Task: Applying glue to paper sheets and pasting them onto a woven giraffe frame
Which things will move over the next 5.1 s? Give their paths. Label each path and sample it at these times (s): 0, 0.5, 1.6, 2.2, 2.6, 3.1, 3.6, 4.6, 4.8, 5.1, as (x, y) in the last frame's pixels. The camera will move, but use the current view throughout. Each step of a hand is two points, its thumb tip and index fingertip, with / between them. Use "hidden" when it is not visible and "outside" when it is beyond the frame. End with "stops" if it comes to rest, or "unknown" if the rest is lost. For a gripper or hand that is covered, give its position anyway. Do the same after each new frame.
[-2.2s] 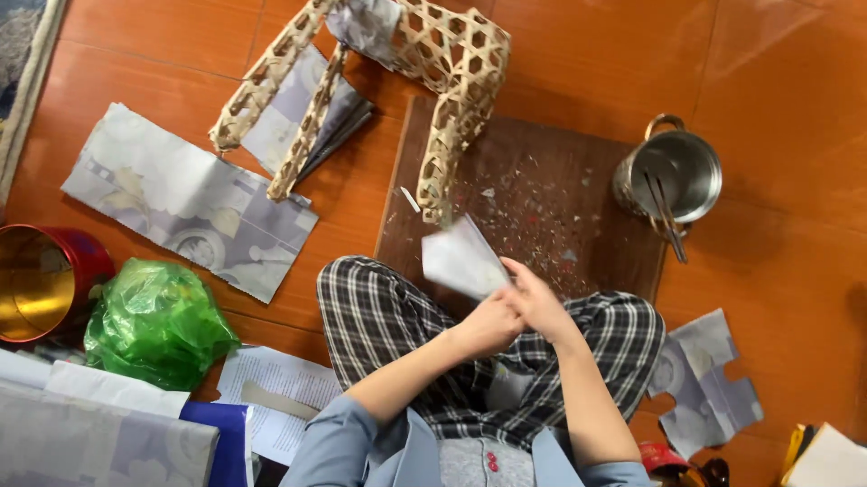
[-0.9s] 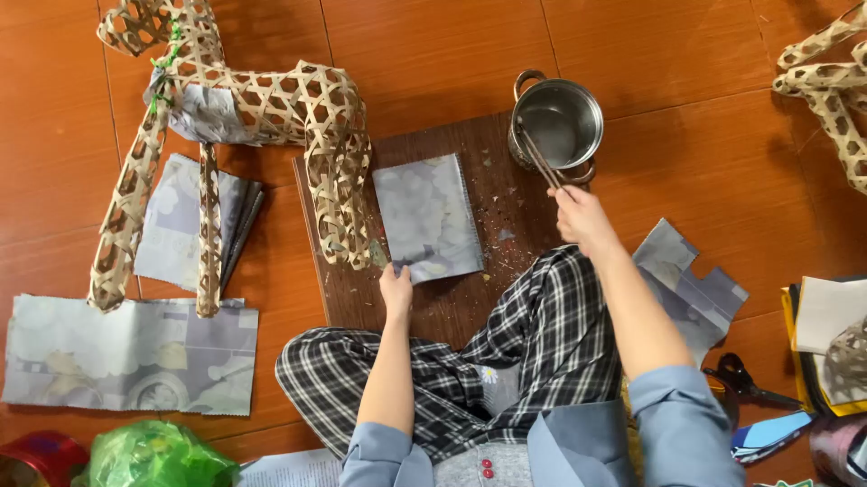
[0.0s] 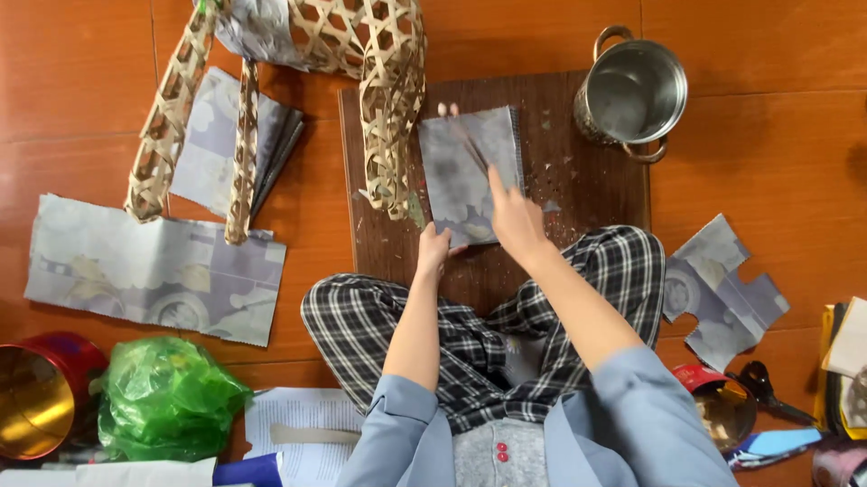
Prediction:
pair of dark chopsticks: (470, 145) (509, 268) (524, 158) (615, 125) (541, 227) (478, 246) (491, 149) (447, 173) (477, 175) (512, 173)
right hand: (500, 210)/(490, 173) (534, 321)/(528, 293) (539, 209)/(539, 186) (624, 159)/(621, 153) (567, 262)/(559, 239) (514, 276)/(500, 249) (520, 216)/(514, 183) (473, 220)/(468, 198) (500, 204)/(497, 194) (538, 213)/(531, 202)

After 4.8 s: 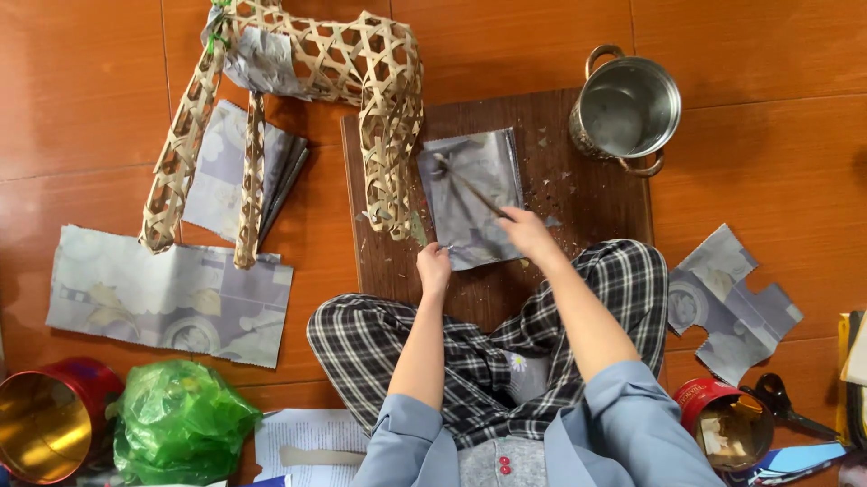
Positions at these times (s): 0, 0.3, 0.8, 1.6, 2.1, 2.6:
pair of dark chopsticks: (474, 191) (508, 188) (515, 173) (621, 154) (641, 164) (641, 164)
single grey patterned paper sheet: (473, 199) (477, 202) (475, 203) (473, 204) (477, 200) (505, 210)
left hand: (445, 250)/(446, 247) (442, 249)/(444, 247) (442, 250)/(443, 248) (447, 251)/(439, 252) (467, 237)/(462, 242) (331, 221)/(334, 212)
right hand: (499, 218)/(496, 208) (536, 225)/(530, 215) (532, 215)/(526, 206) (634, 176)/(613, 167) (491, 272)/(508, 234) (575, 269)/(560, 264)

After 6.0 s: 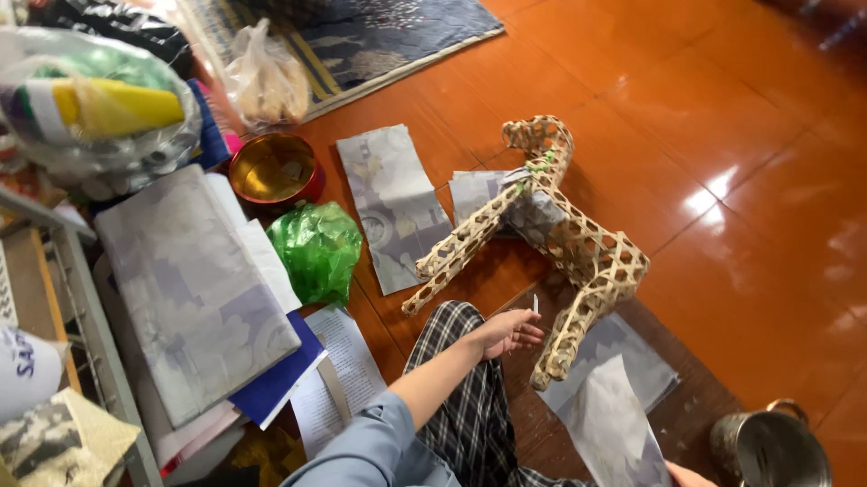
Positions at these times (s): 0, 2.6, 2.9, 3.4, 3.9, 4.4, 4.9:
single grey patterned paper sheet: (612, 426) hidden hidden (581, 398) (578, 376) (579, 345) (581, 346)
left hand: (533, 311)/(540, 320) (547, 333)/(546, 318) (558, 338)/(563, 334) (555, 333)/(556, 336) (546, 337)/(547, 340) (542, 305)/(535, 307) (544, 309)/(536, 309)

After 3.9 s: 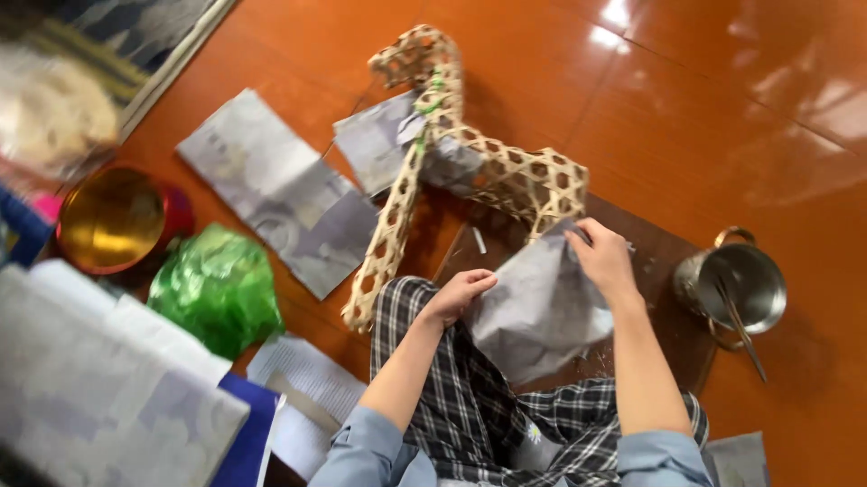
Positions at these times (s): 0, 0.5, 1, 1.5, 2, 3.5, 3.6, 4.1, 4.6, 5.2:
single grey patterned paper sheet: (539, 306) (531, 271) (533, 267) (534, 264) (528, 263) stops
left hand: (496, 279)/(498, 279) (481, 245)/(475, 248) (485, 244)/(478, 246) (484, 245)/(477, 246) (482, 245)/(479, 250) stops
right hand: (567, 235)/(570, 231) (569, 197)/(581, 203) (572, 188)/(581, 198) (584, 208)/(602, 190) (543, 267)/(557, 248) (522, 237)/(577, 217) (523, 238)/(577, 216) (521, 238)/(579, 213) (527, 238)/(591, 215) (522, 234)/(585, 221)

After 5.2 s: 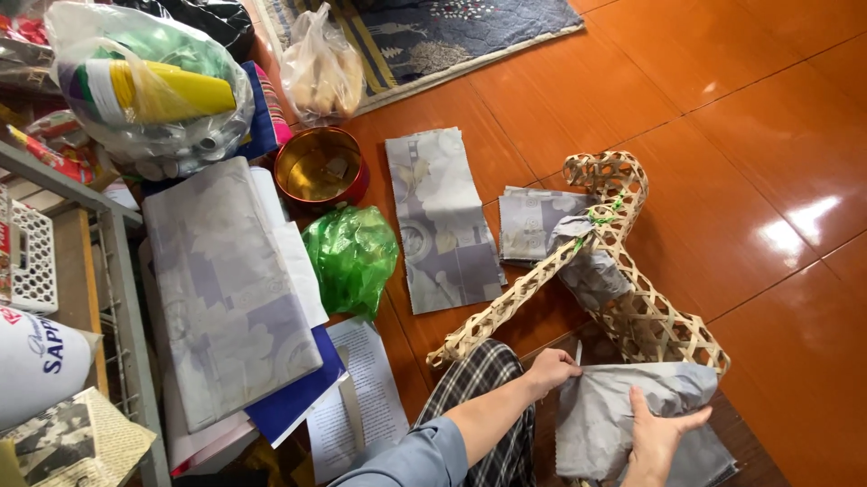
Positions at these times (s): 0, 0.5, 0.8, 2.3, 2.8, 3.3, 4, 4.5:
single grey patterned paper sheet: (623, 413) (619, 410) (618, 409) (617, 408) (654, 405) (650, 400) (646, 405) (644, 405)
left hand: (581, 371)/(577, 374) (579, 370)/(577, 371) (580, 375)/(577, 374) (568, 362)/(570, 344) (651, 413)/(640, 378) (664, 433)/(648, 380) (655, 437)/(643, 399) (644, 435)/(637, 399)
right hand: (637, 384)/(711, 415) (667, 402)/(650, 404) (667, 400)/(628, 408) (654, 408)/(640, 408) (662, 420)/(637, 409) (642, 425)/(641, 419) (645, 432)/(650, 424) (667, 400)/(675, 401)

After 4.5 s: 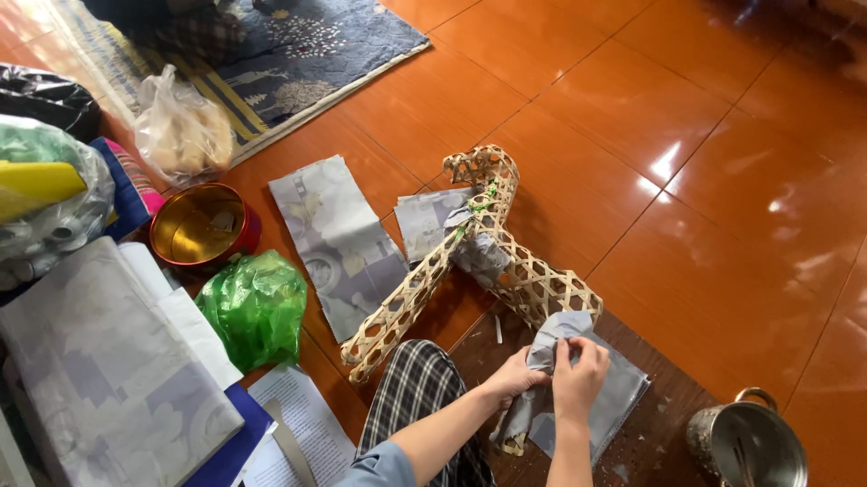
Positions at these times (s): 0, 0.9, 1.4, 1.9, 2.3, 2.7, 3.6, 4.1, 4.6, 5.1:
left hand: (552, 380)/(545, 352) (551, 384)/(540, 355) (555, 386)/(540, 355) (556, 384)/(545, 357) (559, 383)/(550, 357) (553, 380)/(547, 356) (554, 389)/(547, 361) (554, 386)/(549, 365) (555, 371)/(552, 388) (533, 350)/(545, 374)
right hand: (563, 343)/(570, 342) (572, 398)/(575, 401) (534, 429)/(504, 418) (528, 439)/(520, 407) (519, 462)/(508, 421) unknown

